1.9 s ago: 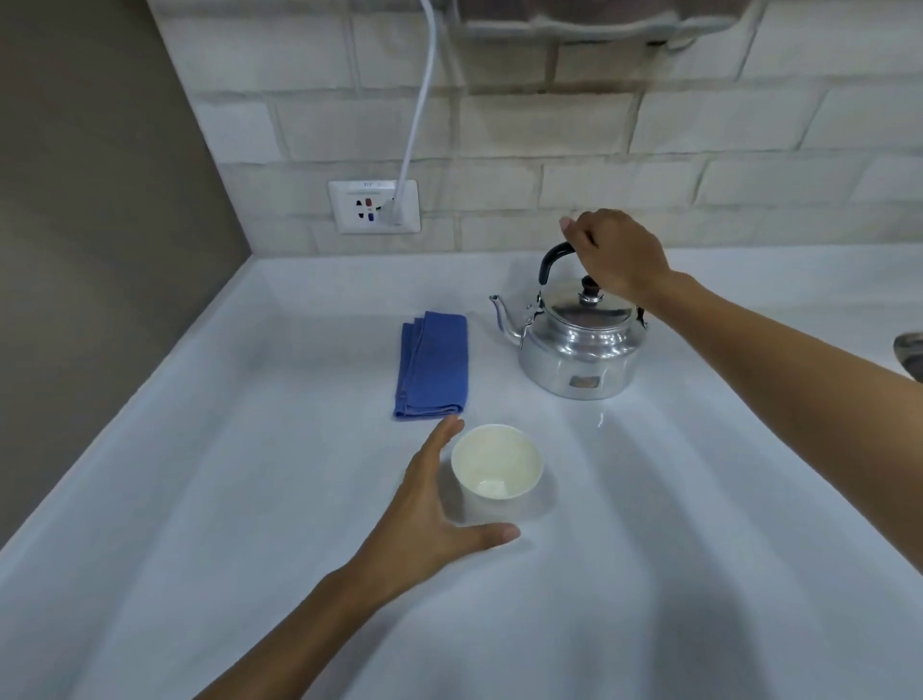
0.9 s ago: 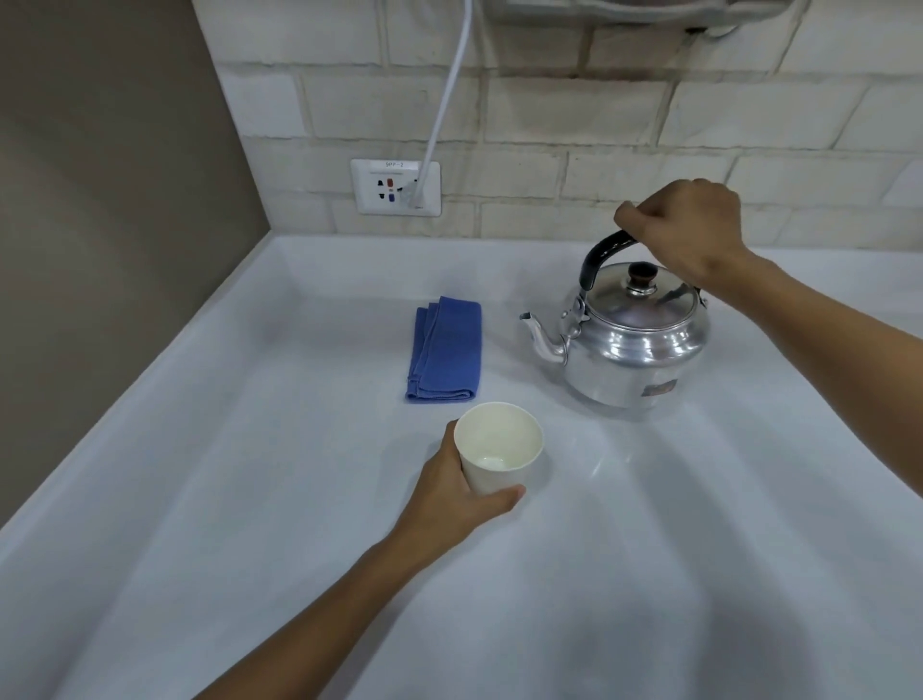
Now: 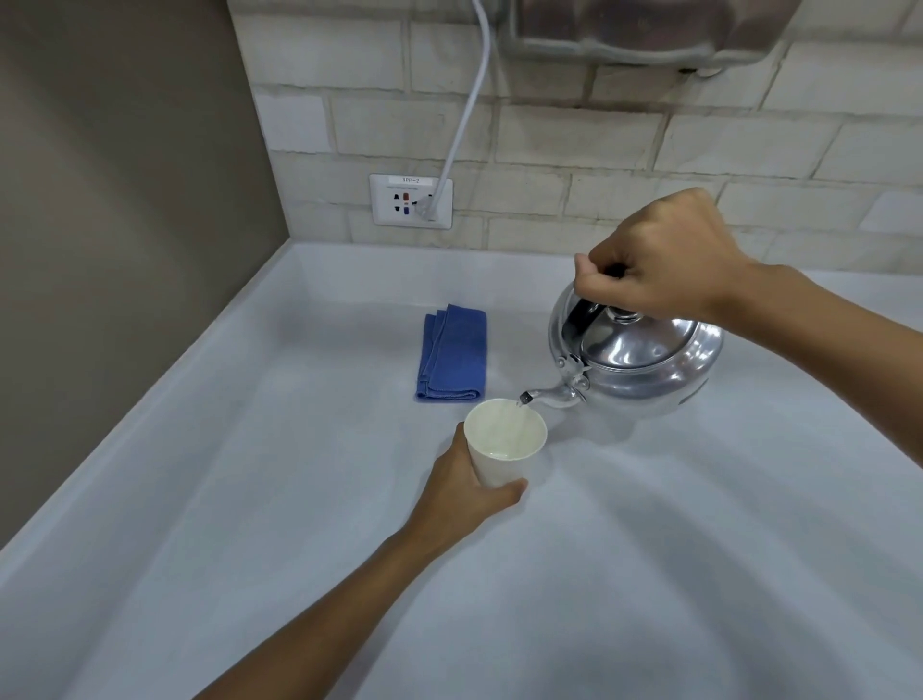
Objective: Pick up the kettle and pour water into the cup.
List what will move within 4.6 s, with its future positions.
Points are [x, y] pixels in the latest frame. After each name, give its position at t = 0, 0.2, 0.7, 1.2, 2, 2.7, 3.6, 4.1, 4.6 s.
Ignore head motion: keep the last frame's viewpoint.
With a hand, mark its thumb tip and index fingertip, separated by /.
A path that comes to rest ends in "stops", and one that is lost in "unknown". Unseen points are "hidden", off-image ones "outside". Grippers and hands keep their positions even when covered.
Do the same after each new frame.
silver kettle with black handle: [636, 346] [637, 344] [642, 337] [648, 331] [662, 320] [670, 316] [663, 319] [635, 376] [612, 343]
right hand: [589, 245]/[641, 278] [584, 242]/[639, 274] [591, 239]/[646, 269] [592, 232]/[650, 266] [605, 219]/[662, 252] [612, 210]/[673, 244] [605, 211]/[667, 246] [613, 246]/[661, 283] [615, 231]/[641, 254]

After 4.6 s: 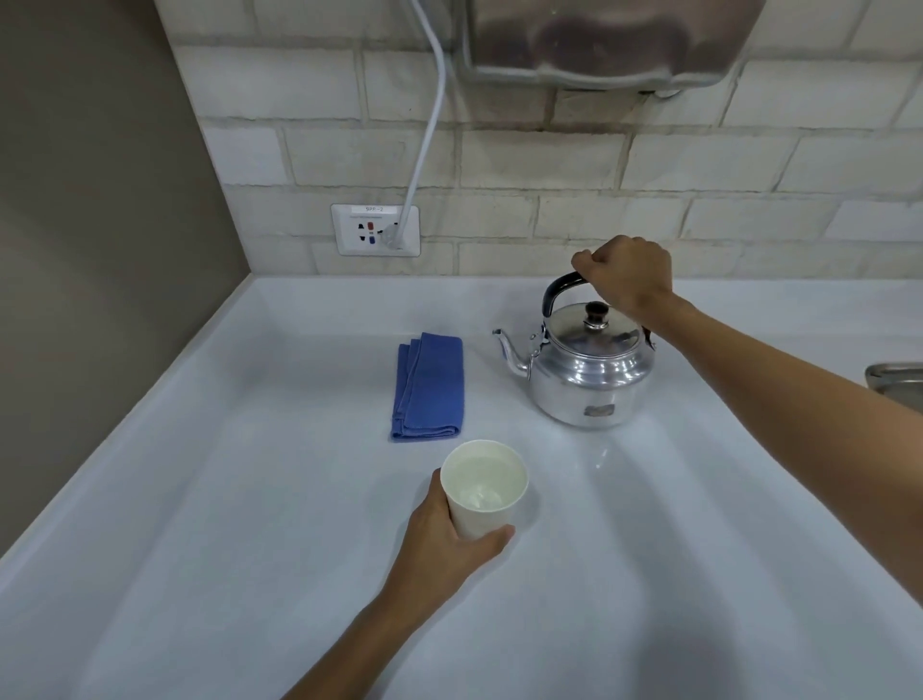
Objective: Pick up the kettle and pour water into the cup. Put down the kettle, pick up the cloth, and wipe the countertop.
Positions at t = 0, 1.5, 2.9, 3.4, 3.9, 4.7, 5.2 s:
folded blue cloth: [428, 387] [434, 383] [356, 517] [304, 617] outside outside outside
left hand: [515, 531]/[477, 471] [445, 374]/[432, 347] [378, 486]/[364, 444] [325, 564]/[315, 508] [394, 646]/[384, 570] [391, 648]/[372, 571] [397, 595]/[375, 521]
right hand: [587, 255]/[614, 278] [569, 471]/[590, 427] [567, 476]/[586, 435] [567, 473]/[586, 433] [567, 472]/[586, 432] [566, 472]/[587, 432] [607, 487]/[606, 456]

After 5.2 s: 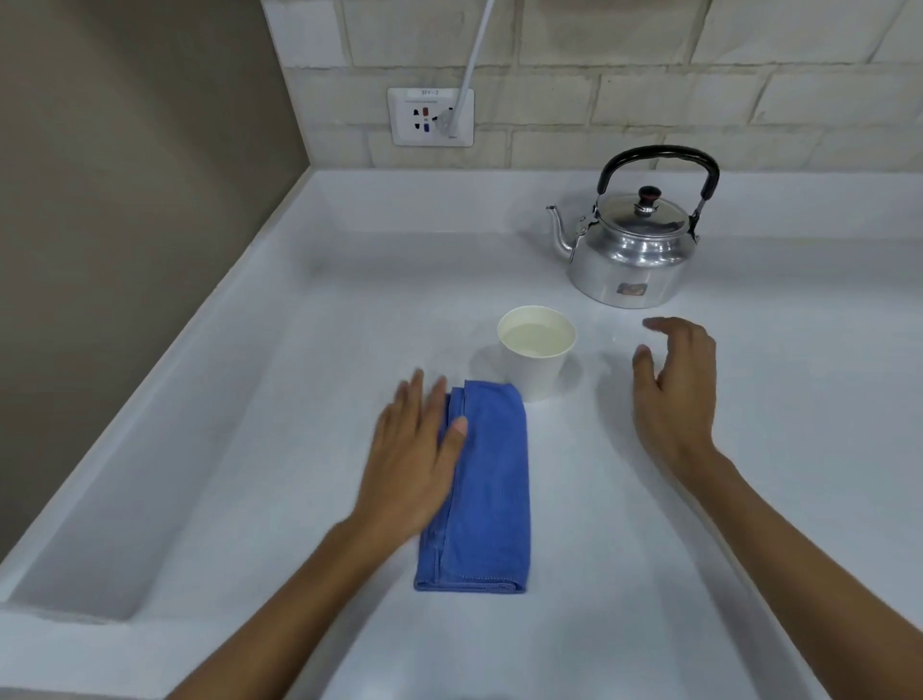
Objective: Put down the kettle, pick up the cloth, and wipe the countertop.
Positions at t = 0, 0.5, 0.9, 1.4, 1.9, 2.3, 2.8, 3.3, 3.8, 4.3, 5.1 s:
folded blue cloth: [477, 483] [476, 486] [654, 495] [640, 487] [617, 396] [611, 367] [676, 369] [678, 402] [605, 484] [612, 484] [438, 488]
left hand: [459, 419]/[438, 368] [424, 401]/[407, 365] [422, 403]/[407, 364] [423, 402]/[408, 362] [423, 401]/[408, 360] [425, 401]/[409, 359] [424, 402]/[408, 360] [422, 401]/[406, 358] [423, 398]/[411, 360] [638, 449]/[627, 396] [466, 455]/[458, 396]
right hand: [649, 348]/[650, 324] [436, 466]/[446, 406] [614, 462]/[623, 406] [598, 469]/[608, 405] [581, 382]/[577, 336] [573, 354]/[560, 313] [648, 356]/[644, 318] [647, 382]/[644, 338] [570, 447]/[579, 395] [664, 371]/[656, 339] [644, 373]/[646, 339]

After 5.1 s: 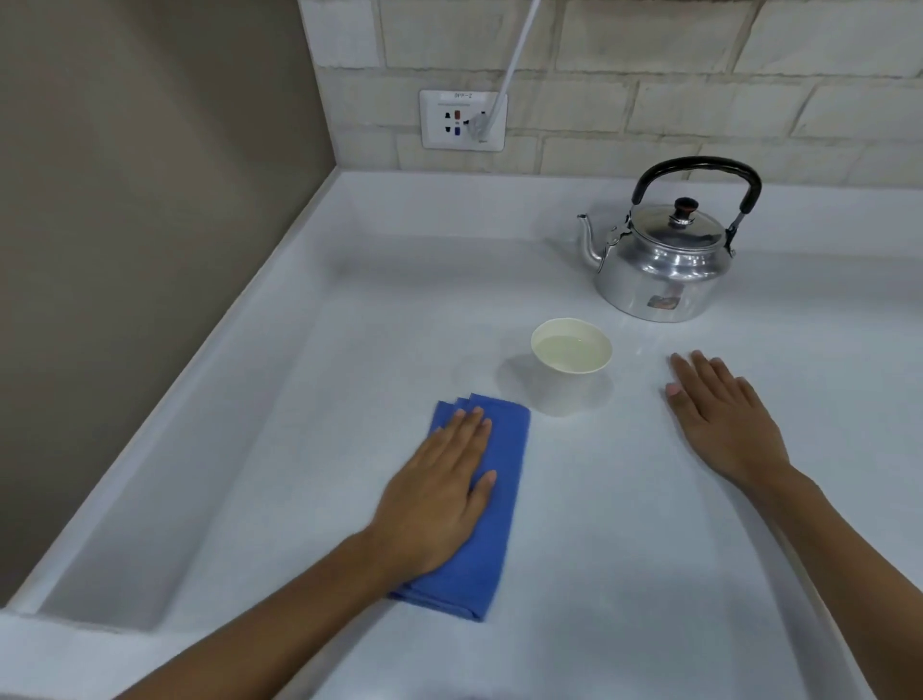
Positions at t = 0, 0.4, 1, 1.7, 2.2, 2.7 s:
folded blue cloth: [466, 504] [488, 463] [480, 330] [510, 319] [496, 328] [500, 302]
left hand: [496, 470]/[488, 409] [513, 433]/[499, 380] [494, 305]/[481, 278] [530, 297]/[520, 269] [518, 311]/[516, 281] [520, 282]/[511, 258]

